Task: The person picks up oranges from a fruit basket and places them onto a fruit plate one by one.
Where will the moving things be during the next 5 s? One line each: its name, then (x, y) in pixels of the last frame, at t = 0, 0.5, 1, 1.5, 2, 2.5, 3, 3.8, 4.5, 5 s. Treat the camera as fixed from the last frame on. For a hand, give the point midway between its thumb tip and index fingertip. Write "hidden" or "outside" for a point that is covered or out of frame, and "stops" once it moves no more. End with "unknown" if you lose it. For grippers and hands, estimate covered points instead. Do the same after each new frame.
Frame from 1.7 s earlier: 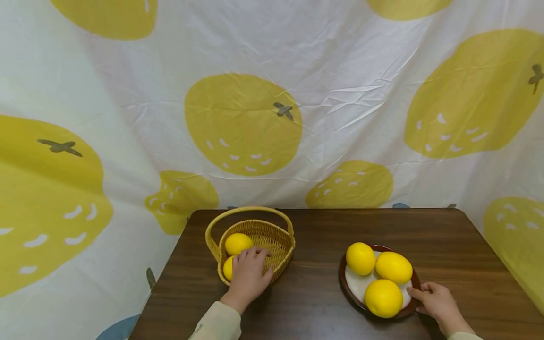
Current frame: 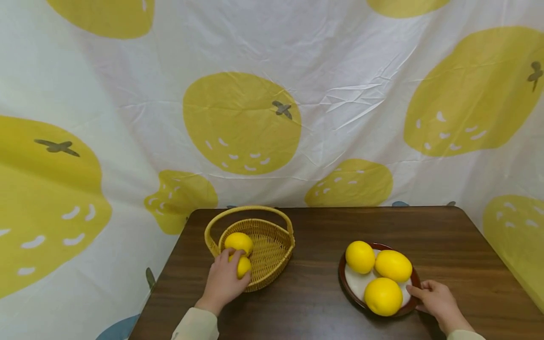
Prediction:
yellow lemon-like citrus fruit: (239, 266) (239, 267) (242, 266) (247, 263) (257, 260) (264, 257) (275, 255) (298, 260) (317, 267) (328, 272)
left hand: (245, 255) (245, 256) (247, 255) (252, 252) (260, 250) (267, 249) (278, 247) (298, 251) (316, 259) (327, 262)

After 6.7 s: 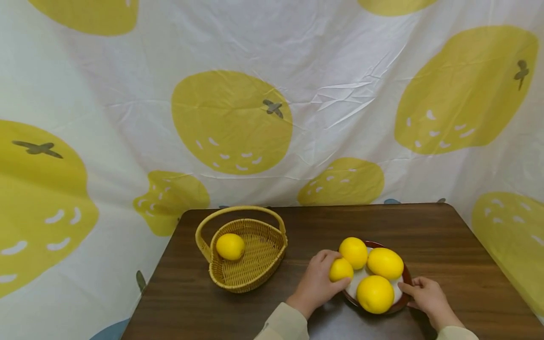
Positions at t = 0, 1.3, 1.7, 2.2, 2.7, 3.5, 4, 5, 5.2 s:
left hand: (337, 260) (347, 265) (346, 264) (346, 265) (340, 261) (321, 254) (309, 252) (292, 251) (289, 250)

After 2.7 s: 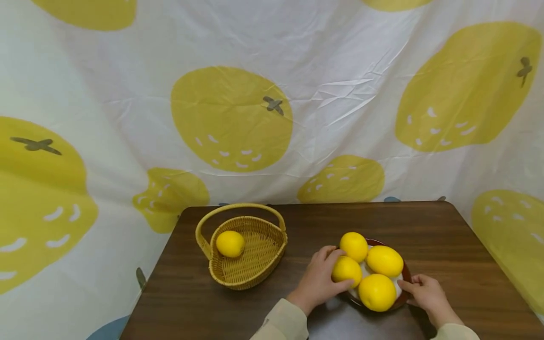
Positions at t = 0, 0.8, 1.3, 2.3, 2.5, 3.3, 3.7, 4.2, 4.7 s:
left hand: (340, 258) (320, 252) (309, 249) (292, 248) (289, 247) (276, 240) (270, 237) (260, 236) (254, 238)

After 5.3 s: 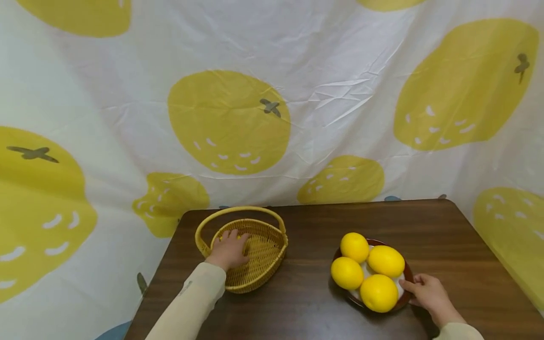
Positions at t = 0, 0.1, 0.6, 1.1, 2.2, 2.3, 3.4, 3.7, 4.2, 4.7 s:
yellow lemon-like citrus fruit: (230, 246) (230, 246) (232, 247) (233, 247) (241, 249) (241, 249) (255, 249) (259, 249) (268, 248) (276, 247)
left hand: (248, 241) (248, 240) (243, 239) (240, 238) (245, 242) (245, 243) (258, 241) (261, 241) (269, 241) (277, 240)

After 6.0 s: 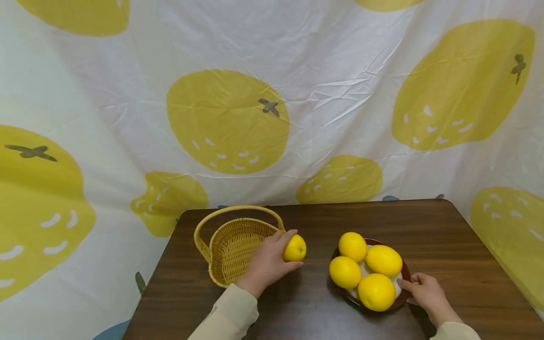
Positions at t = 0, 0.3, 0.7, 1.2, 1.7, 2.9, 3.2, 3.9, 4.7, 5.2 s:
yellow lemon-like citrus fruit: (294, 248) (300, 249) (309, 248) (323, 250) (339, 252) (358, 252) (363, 253) (371, 257) (377, 260) (378, 262)
left hand: (294, 241) (300, 241) (309, 241) (322, 242) (337, 245) (357, 245) (361, 246) (369, 248) (375, 253) (375, 255)

